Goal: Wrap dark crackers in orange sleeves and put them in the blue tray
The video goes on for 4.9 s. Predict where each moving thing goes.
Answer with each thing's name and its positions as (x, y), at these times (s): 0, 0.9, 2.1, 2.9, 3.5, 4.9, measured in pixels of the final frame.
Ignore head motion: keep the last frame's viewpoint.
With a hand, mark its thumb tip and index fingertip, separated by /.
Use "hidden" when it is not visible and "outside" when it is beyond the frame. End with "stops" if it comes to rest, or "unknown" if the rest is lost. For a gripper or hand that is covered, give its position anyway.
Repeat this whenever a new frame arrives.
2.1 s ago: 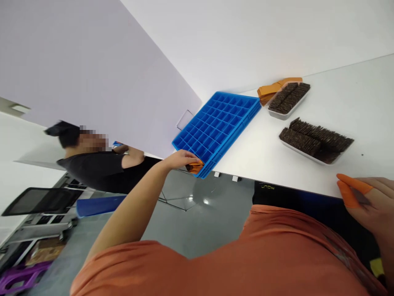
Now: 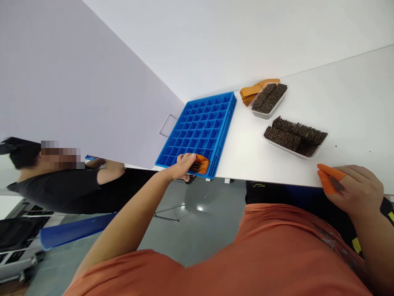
left hand: (196, 157)/(200, 160) (199, 161)/(204, 162) (191, 161)/(189, 166) (206, 172)/(204, 166) (193, 167)/(195, 168) (196, 166)/(196, 166)

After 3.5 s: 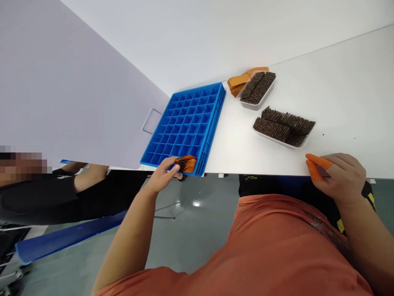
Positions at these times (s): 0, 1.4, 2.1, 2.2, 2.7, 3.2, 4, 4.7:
left hand: (181, 165)/(185, 165) (185, 163)/(185, 163) (201, 164)/(198, 144) (202, 164)/(200, 145) (202, 161)/(200, 152) (200, 164)/(191, 161) (201, 166)/(188, 168) (200, 168)/(192, 162)

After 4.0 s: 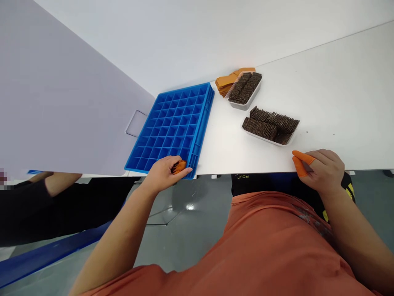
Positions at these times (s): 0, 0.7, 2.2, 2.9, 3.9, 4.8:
blue compartment tray: (173, 127) (173, 127) (170, 127) (169, 131) (163, 134) (163, 134)
bunch of filled orange sleeves: (179, 167) (177, 167) (183, 159) (194, 148) stops
left hand: (191, 169)/(178, 171) (190, 171)/(181, 165) (186, 166)/(186, 155) (199, 157)/(194, 135) (186, 154)/(191, 141) (210, 62)/(206, 48)
right hand: (295, 159)/(297, 160) (294, 158)/(295, 157) (293, 157)/(291, 157) (294, 158)/(292, 155) (296, 157)/(294, 154) (288, 161)/(283, 153)

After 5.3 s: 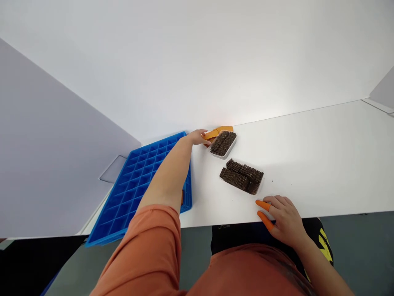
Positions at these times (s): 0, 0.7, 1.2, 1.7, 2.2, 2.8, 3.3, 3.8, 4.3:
orange paper sleeve: (211, 134) (213, 132) (208, 113) (269, 187) (264, 256) (269, 252) (263, 228) (278, 268) (286, 249)
left hand: (211, 142)/(206, 130) (216, 138)/(208, 129) (213, 115)/(210, 115) (273, 183)/(264, 180) (277, 263)/(273, 241) (272, 249)/(266, 238) (264, 237)/(270, 220) outside/(300, 256) (273, 249)/(259, 256)
right hand: (261, 211)/(257, 203) (261, 211)/(256, 203) (261, 210)/(257, 202) (324, 225)/(332, 213) (294, 260)/(295, 260) (263, 266)/(285, 256) (277, 233)/(271, 228) (276, 268)/(278, 251) (276, 251)/(284, 240)

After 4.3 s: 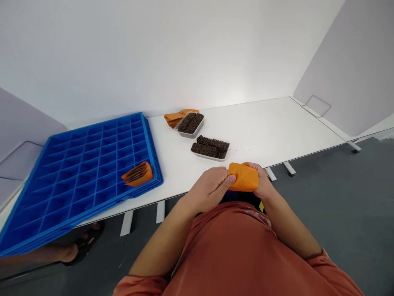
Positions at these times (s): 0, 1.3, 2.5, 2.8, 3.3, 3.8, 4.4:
orange paper sleeve: (243, 177) (241, 187) (228, 189) (224, 190) (202, 180) stops
left hand: (235, 174)/(227, 187) (233, 184)/(227, 196) (237, 194)/(231, 181) (233, 194)/(223, 185) (213, 180)/(199, 175) stops
right hand: (237, 177)/(242, 177) (238, 192)/(242, 190) (233, 192)/(234, 191) (227, 191)/(231, 193) (226, 175)/(226, 166) (229, 158)/(227, 157) (231, 157)/(226, 159)

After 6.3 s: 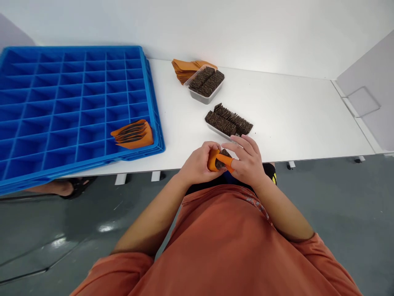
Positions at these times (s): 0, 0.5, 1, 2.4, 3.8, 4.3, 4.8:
orange paper sleeve: (215, 161) (214, 160) (214, 160) (234, 166) hidden (131, 137) (136, 137)
left hand: (224, 169)/(217, 151) (224, 170)/(216, 147) (220, 169)/(216, 148) (231, 168)/(234, 158) unknown
right hand: (228, 160)/(225, 168) (228, 160)/(226, 166) (228, 168)/(218, 165) (236, 174)/(231, 170) (230, 169)/(228, 161) (200, 175)/(192, 169) (196, 170)/(189, 164)

